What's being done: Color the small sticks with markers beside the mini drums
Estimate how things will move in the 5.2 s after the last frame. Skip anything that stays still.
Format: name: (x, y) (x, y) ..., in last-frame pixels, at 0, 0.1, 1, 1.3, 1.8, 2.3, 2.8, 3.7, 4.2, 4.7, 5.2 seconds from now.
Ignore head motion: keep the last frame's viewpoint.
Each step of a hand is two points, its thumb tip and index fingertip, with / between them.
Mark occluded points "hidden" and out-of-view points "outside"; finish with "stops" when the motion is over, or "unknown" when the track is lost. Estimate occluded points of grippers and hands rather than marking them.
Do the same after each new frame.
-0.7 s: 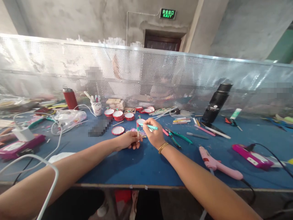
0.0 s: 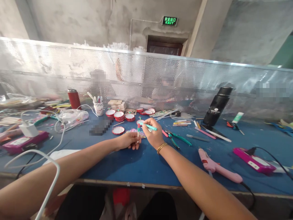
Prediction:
teal marker: (149, 126) (149, 128) (149, 127) (148, 128) (148, 128) (148, 128) (146, 130) (148, 128) (146, 129) (155, 120) (157, 127)
right hand: (144, 126)/(145, 127) (144, 126)/(144, 127) (145, 125)/(146, 127) (145, 126)/(146, 129) (144, 126)/(147, 130) (145, 127)/(146, 130) (144, 129)/(145, 132) (145, 128)/(147, 130) (144, 129)/(146, 131) (151, 119)/(150, 119) (161, 128)/(161, 127)

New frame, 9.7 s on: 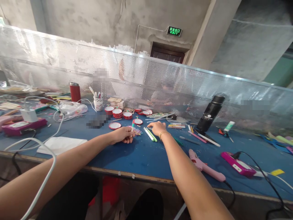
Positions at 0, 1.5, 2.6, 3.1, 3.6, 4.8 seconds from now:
light green marker: (152, 135) (152, 135) (150, 126) (150, 118) (146, 120) (141, 125)
right hand: (154, 128)/(147, 127) (152, 127)/(152, 128) (152, 128)/(151, 129) (149, 121)/(147, 117) (141, 117)/(138, 120) (136, 125)/(136, 127)

